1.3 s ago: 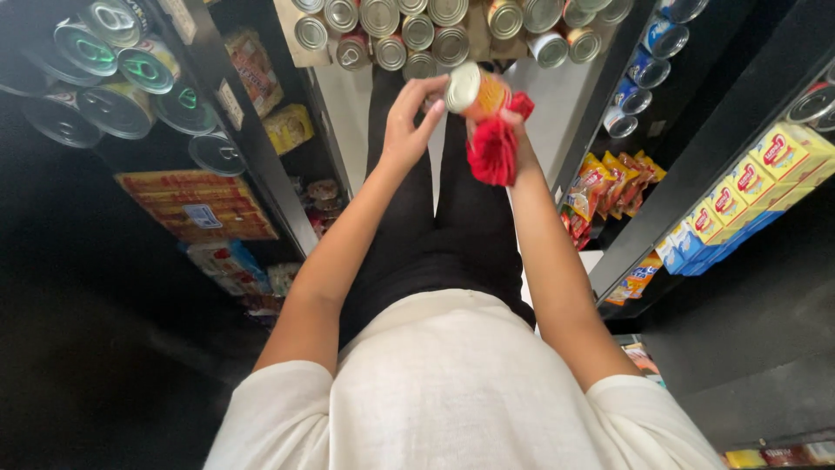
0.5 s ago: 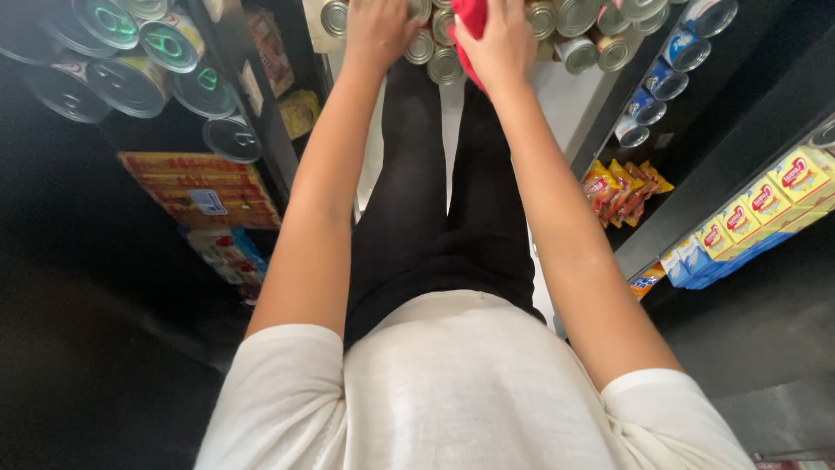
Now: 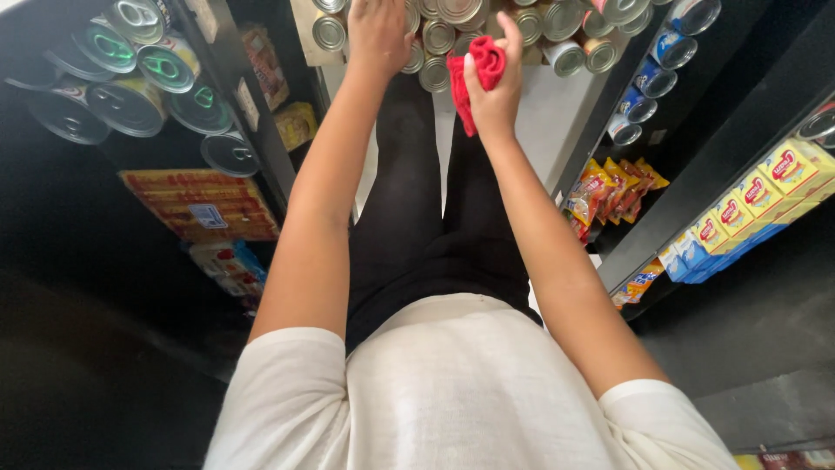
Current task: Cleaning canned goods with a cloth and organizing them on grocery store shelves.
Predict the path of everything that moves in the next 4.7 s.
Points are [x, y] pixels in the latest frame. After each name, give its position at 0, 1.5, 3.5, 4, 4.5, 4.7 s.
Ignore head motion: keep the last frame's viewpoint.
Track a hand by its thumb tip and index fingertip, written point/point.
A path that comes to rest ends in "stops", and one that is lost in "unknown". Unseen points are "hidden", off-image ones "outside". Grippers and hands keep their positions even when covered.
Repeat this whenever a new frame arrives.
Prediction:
red cloth: [475, 76] [426, 88] [505, 60] [617, 80] [612, 70] [603, 37]
wide can with gold lid: hidden [347, 18] outside hidden hidden hidden
left hand: [408, 31]/outside [365, 34]/outside outside unknown
right hand: [467, 60]/[501, 18] [418, 80]/[427, 45] [498, 54]/[522, 18] [611, 69]/[634, 47] [599, 68]/[651, 15] [582, 44]/outside

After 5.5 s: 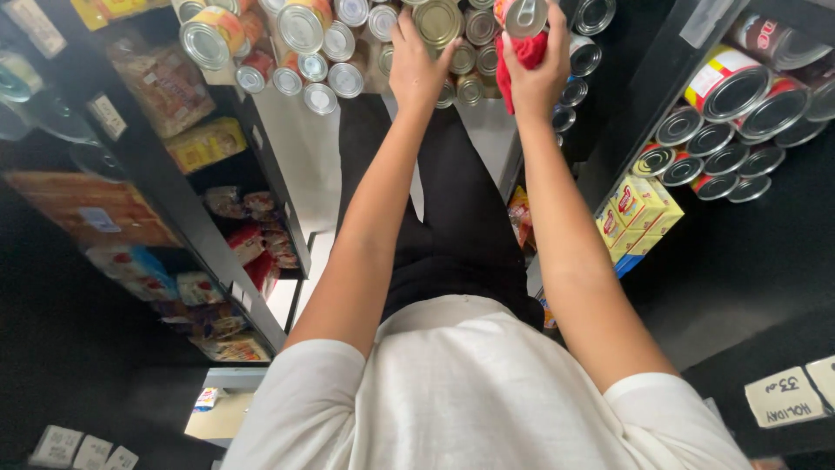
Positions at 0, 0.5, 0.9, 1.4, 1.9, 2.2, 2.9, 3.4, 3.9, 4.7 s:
red cloth: [519, 63] [505, 48] [492, 74] [388, 126] [336, 98] [387, 100] [466, 307] outside outside outside
wide can with gold lid: [437, 22] [460, 48] [453, 32] stops
red and white pull-tab can: [523, 16] [504, 6] [498, 15] hidden hidden hidden hidden hidden hidden hidden
orange and yellow label can: hidden hidden hidden hidden hidden [291, 96] [413, 278] [524, 458] outside outside
left hand: [461, 43]/[407, 8] [457, 82]/[435, 24] [439, 68]/[410, 23] [325, 114]/[305, 88] [312, 55]/[276, 25] [269, 93]/[269, 58] [417, 254]/[430, 246] outside/[546, 432] outside outside
right hand: [505, 38]/[548, 3] [491, 27]/outside [485, 60]/[524, 20] [392, 135]/[383, 92] [342, 111]/[353, 66] [388, 101]/[396, 86] [455, 304]/[471, 300] outside outside outside

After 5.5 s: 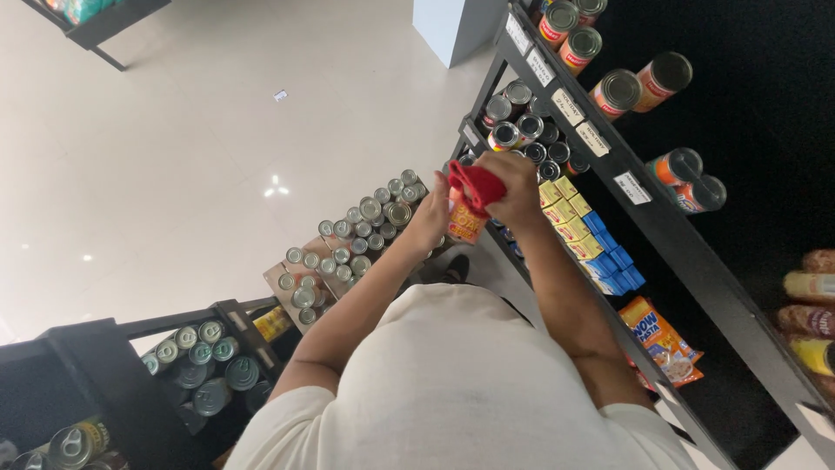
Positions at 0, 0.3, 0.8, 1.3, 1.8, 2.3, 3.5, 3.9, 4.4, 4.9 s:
red cloth: [476, 185] [501, 171] [577, 182] [625, 178] [608, 171] [584, 117] [568, 132] [595, 98] [592, 141] [593, 143]
orange and yellow label can: [465, 218] [470, 181] [511, 183] [574, 190] [590, 135] [579, 51] [648, 39] [626, 34] [629, 72] [639, 84]
orange and yellow label can: [616, 93] [616, 93] [616, 93] [616, 93] [616, 93] [617, 86] [630, 86] [636, 73] [641, 67] [641, 67]
left hand: [448, 171]/[479, 182] [447, 140]/[474, 161] [501, 155]/[510, 157] [577, 234]/[563, 168] [586, 137]/[582, 108] [585, 62]/[567, 30] [655, 75]/[637, 11] [636, 71]/[612, 15] [626, 102]/[625, 42] [623, 113]/[637, 59]
right hand: [462, 188]/[468, 171] [464, 179]/[472, 148] [557, 176]/[597, 165] [636, 160]/[634, 159] [627, 134]/[604, 148] [576, 114]/[606, 86] [578, 113]/[599, 119] [581, 101]/[610, 105] [590, 132]/[634, 112] [588, 130]/[624, 122]

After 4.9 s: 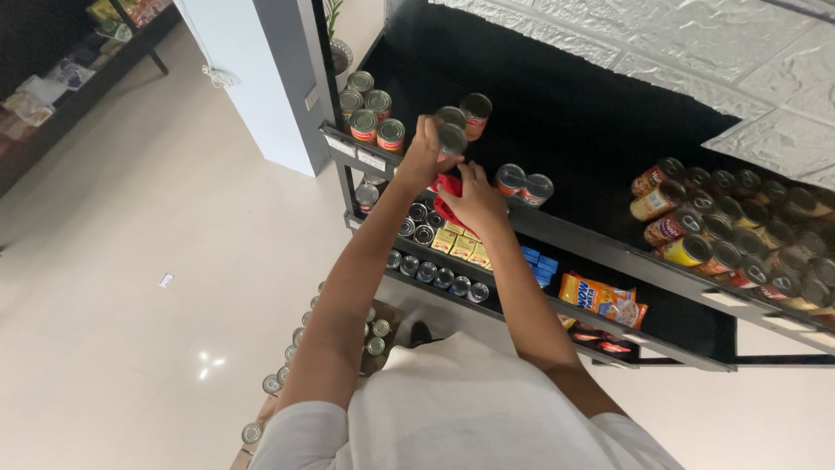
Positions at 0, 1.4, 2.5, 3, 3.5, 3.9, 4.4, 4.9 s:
red cloth: [447, 196] [505, 330] [453, 309] [380, 202] [364, 196] [373, 209] [404, 215] [382, 193]
orange and yellow label can: [450, 142] [459, 173] [459, 173] [434, 152] [429, 151] [426, 149] [431, 148] [438, 149]
left hand: [456, 163]/[440, 125] [497, 315]/[501, 306] [467, 279]/[463, 269] [430, 185]/[437, 156] [415, 186]/[426, 153] [422, 197]/[439, 160] [422, 191]/[433, 160] [437, 183]/[449, 150]
right hand: [437, 190]/[460, 170] [518, 333]/[517, 311] [519, 322]/[515, 306] [467, 174]/[459, 160] [447, 168]/[433, 158] [440, 142]/[433, 126] [440, 128]/[442, 131] [464, 112]/[471, 96]

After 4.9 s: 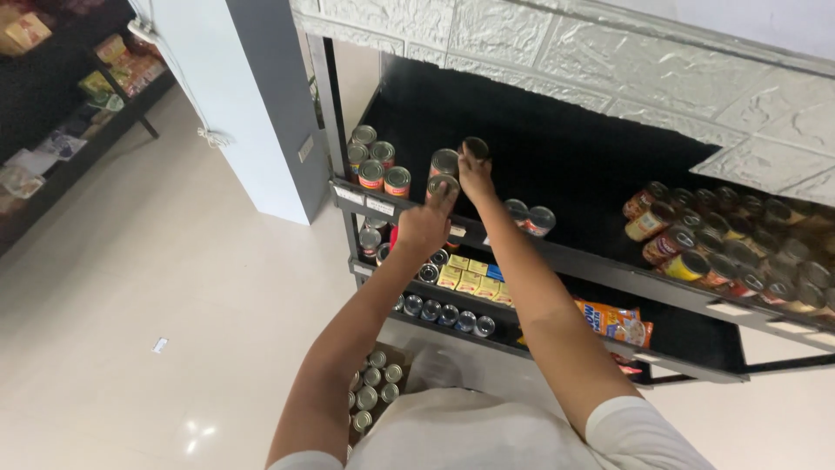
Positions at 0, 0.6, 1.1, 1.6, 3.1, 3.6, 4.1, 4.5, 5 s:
red cloth: [394, 236] [406, 248] [418, 259] [419, 351] [376, 455] [384, 428] [430, 451] [412, 409] [462, 427]
orange and yellow label can: [442, 191] [434, 193] [433, 192] [413, 203] stops
orange and yellow label can: [475, 153] [452, 150] [428, 158] stops
orange and yellow label can: hidden hidden hidden hidden outside outside [391, 432] [434, 426] [453, 444]
left hand: [446, 222]/[454, 192] [441, 230]/[443, 196] [419, 231]/[416, 212] [383, 340]/[388, 336] outside outside [426, 426]/[371, 416] [418, 415]/[385, 391] [411, 432]/[428, 412]
right hand: [461, 155]/[465, 140] [445, 161]/[461, 148] [430, 195]/[439, 173] [402, 346]/[401, 325] [372, 444]/[368, 431] [381, 422]/[378, 401] [388, 423]/[382, 425] [443, 425]/[422, 436] [458, 426]/[458, 420]

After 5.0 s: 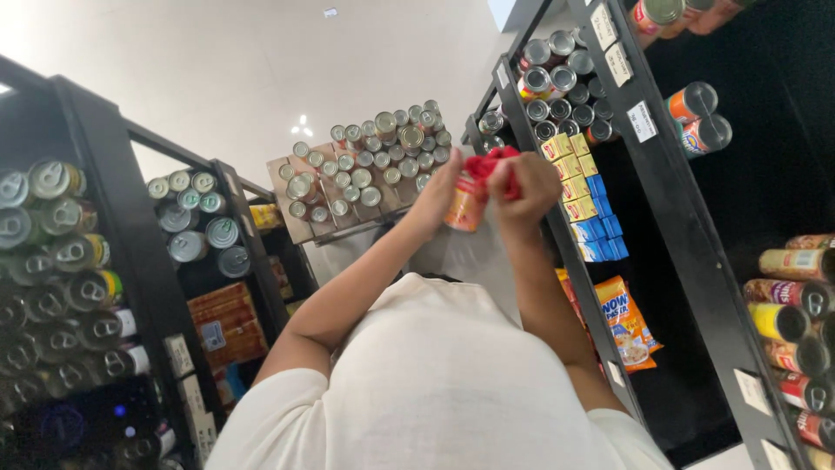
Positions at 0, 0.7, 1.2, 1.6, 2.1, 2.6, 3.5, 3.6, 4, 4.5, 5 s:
red cloth: [496, 172] [445, 227] [479, 197] [575, 194] [522, 170] [570, 85] [629, 54] [616, 58] [615, 68] [672, 27] outside
orange and yellow label can: [467, 200] [475, 218] [481, 231] [514, 233] [532, 182] [554, 120] outside outside outside outside outside
left hand: [456, 150]/[474, 168] [437, 183]/[461, 195] [478, 204]/[459, 169] [496, 194]/[508, 184] [498, 170]/[508, 169] [553, 159]/[566, 96] outside outside outside [674, 13]/outside outside
right hand: [497, 163]/[497, 170] [433, 256]/[434, 242] [492, 206]/[490, 199] [612, 180]/[597, 177] [518, 176]/[533, 138] [594, 84]/[574, 66] [650, 44]/[677, 12] [646, 29]/outside [651, 13]/outside outside outside

